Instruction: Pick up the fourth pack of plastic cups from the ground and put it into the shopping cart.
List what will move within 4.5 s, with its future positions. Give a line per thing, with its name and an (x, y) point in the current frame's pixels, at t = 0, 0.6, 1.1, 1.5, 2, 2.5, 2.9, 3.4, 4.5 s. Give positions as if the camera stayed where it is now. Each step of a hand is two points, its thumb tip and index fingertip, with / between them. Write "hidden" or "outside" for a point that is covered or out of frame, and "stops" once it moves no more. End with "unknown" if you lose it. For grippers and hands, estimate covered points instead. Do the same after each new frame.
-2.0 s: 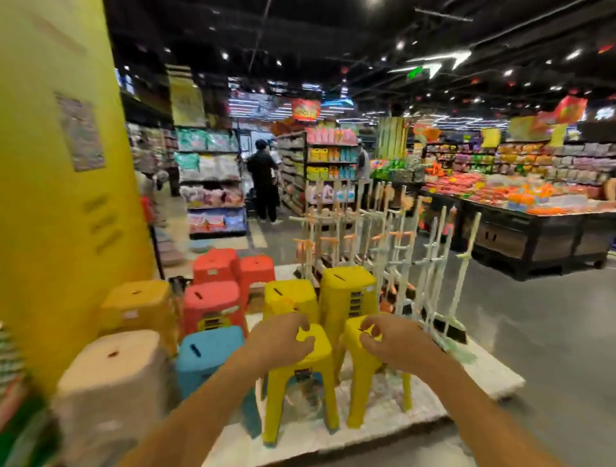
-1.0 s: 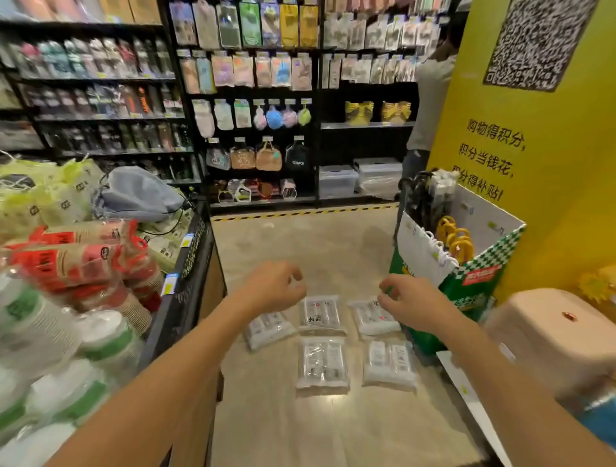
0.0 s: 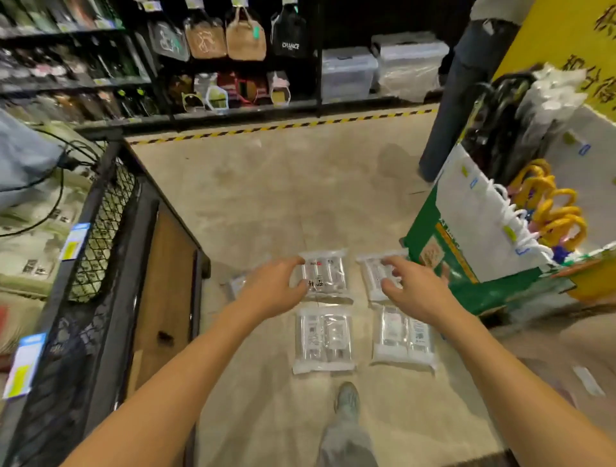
clear pack of plastic cups: (323, 341) (323, 341) (326, 335) (343, 269) (449, 96) outside outside hidden hidden
left hand: (306, 279)/(304, 260) (309, 317)/(304, 297) (310, 328)/(306, 312) (322, 257)/(319, 238) (404, 46)/(403, 16) outside outside unknown
right hand: (382, 279)/(380, 260) (349, 313)/(351, 300) (342, 326)/(347, 312) (367, 257)/(374, 240) (521, 51)/(536, 27) outside outside unknown

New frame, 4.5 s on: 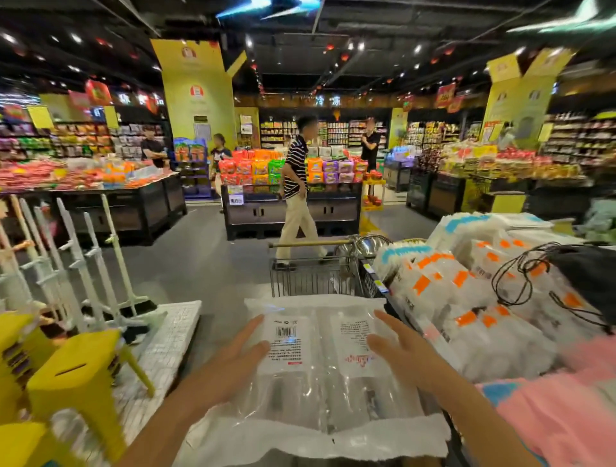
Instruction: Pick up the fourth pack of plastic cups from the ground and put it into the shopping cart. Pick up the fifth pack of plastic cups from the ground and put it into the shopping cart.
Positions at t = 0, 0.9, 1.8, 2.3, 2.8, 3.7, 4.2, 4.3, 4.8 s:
clear pack of plastic cups: (322, 374) (340, 283) (328, 359) (331, 371) (330, 371) (330, 371) (330, 371) hidden hidden
left hand: (267, 339)/(265, 311) (312, 270)/(309, 257) (309, 364)/(306, 349) (311, 378)/(307, 361) (310, 367)/(306, 359) (282, 234)/(275, 231) (239, 252)/(223, 250) (218, 267)/(196, 266) outside
right hand: (369, 336)/(373, 310) (366, 267)/(367, 256) (345, 356)/(349, 343) (348, 373)/(350, 356) (348, 366)/(350, 357) (302, 235)/(301, 231) (258, 243)/(250, 238) (238, 253)/(228, 249) outside

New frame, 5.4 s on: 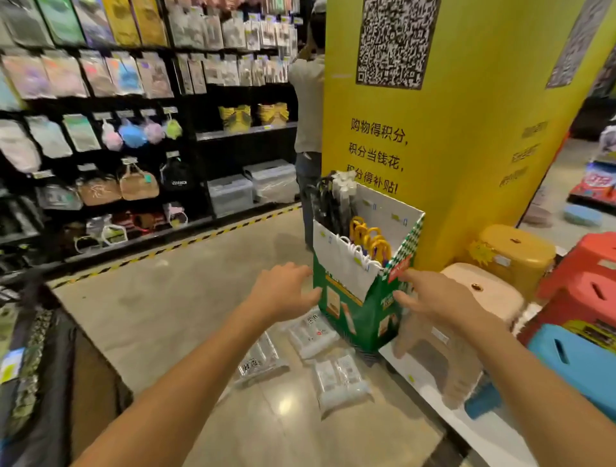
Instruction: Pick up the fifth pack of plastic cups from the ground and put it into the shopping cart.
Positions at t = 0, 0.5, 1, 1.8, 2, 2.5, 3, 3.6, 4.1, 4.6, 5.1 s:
clear pack of plastic cups: (340, 382) (340, 382) (340, 382) (340, 386) (339, 380) (304, 299) (247, 198) (159, 204) (112, 333) outside hidden
left hand: (324, 289)/(315, 275) (333, 240)/(323, 235) (317, 262)/(311, 260) (325, 374)/(317, 362) (323, 369)/(315, 357) (289, 289)/(279, 278) (224, 179)/(207, 170) (136, 187)/(100, 182) (105, 326)/(6, 383) unknown
right hand: (390, 293)/(397, 281) (374, 239)/(376, 233) (347, 260)/(348, 257) (347, 366)/(347, 354) (346, 359)/(346, 348) (317, 276)/(314, 266) (263, 170)/(259, 159) (168, 166)/(150, 156) (82, 267)/(15, 274) unknown

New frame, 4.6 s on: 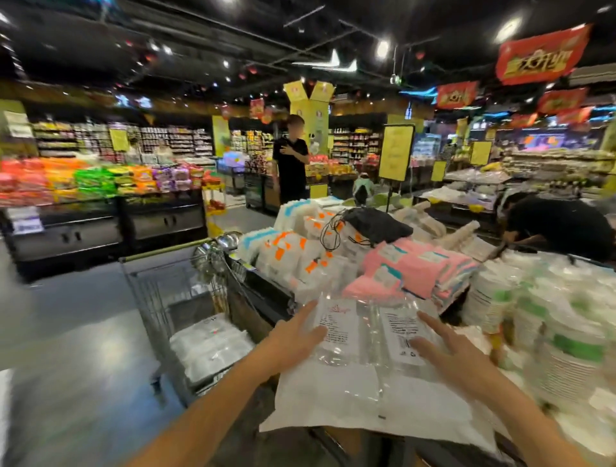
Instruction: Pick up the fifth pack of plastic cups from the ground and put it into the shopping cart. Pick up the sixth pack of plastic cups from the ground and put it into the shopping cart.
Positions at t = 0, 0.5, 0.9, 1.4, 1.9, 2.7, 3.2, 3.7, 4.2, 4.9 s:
clear pack of plastic cups: (373, 366) (320, 301) (277, 276) (213, 258) (202, 266) (201, 311) (200, 294) (200, 294) hidden hidden
left hand: (328, 322)/(317, 296) (285, 282)/(275, 268) (245, 269)/(234, 256) (190, 252)/(179, 244) (183, 268)/(174, 260) (188, 319)/(181, 312) (183, 295)/(177, 296) (164, 237)/(155, 238) (91, 248)/(74, 252) outside
right hand: (411, 336)/(415, 309) (341, 276)/(340, 261) (293, 255)/(290, 244) (230, 246)/(231, 236) (215, 260)/(215, 252) (215, 306)/(214, 300) (211, 288)/(211, 284) (184, 234)/(183, 234) (114, 236)/(109, 238) outside

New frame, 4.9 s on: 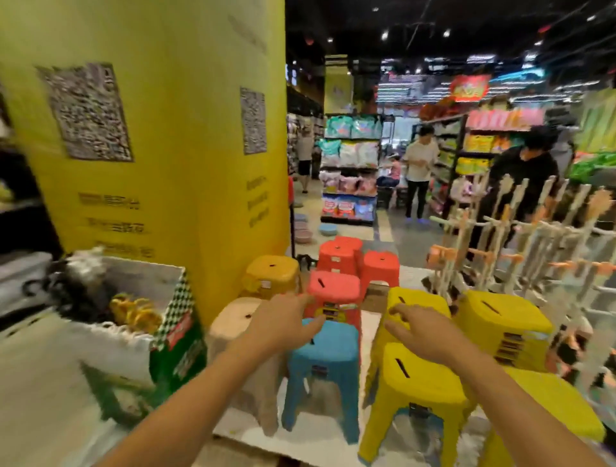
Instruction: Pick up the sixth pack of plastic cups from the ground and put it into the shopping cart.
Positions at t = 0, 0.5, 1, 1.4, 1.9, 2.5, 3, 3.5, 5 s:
left hand: (330, 317)/(319, 309) (107, 389)/(85, 382) outside outside outside outside outside outside outside
right hand: (388, 320)/(392, 312) (215, 340)/(214, 331) outside outside outside outside outside outside outside

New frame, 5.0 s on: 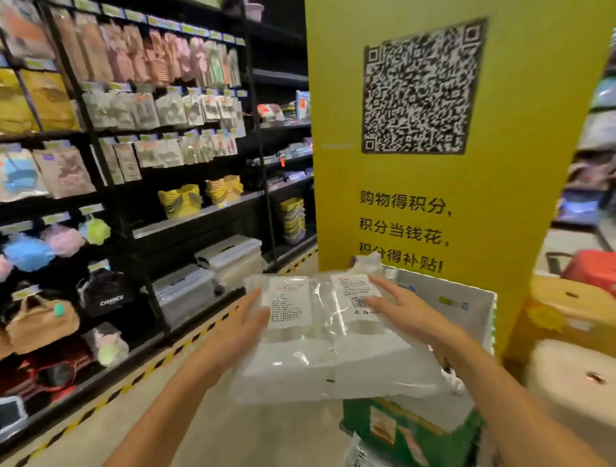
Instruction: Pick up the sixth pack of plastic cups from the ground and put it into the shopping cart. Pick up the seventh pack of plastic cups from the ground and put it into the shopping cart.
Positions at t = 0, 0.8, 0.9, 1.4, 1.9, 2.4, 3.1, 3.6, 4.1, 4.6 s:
left hand: (267, 302)/(257, 281) outside unknown

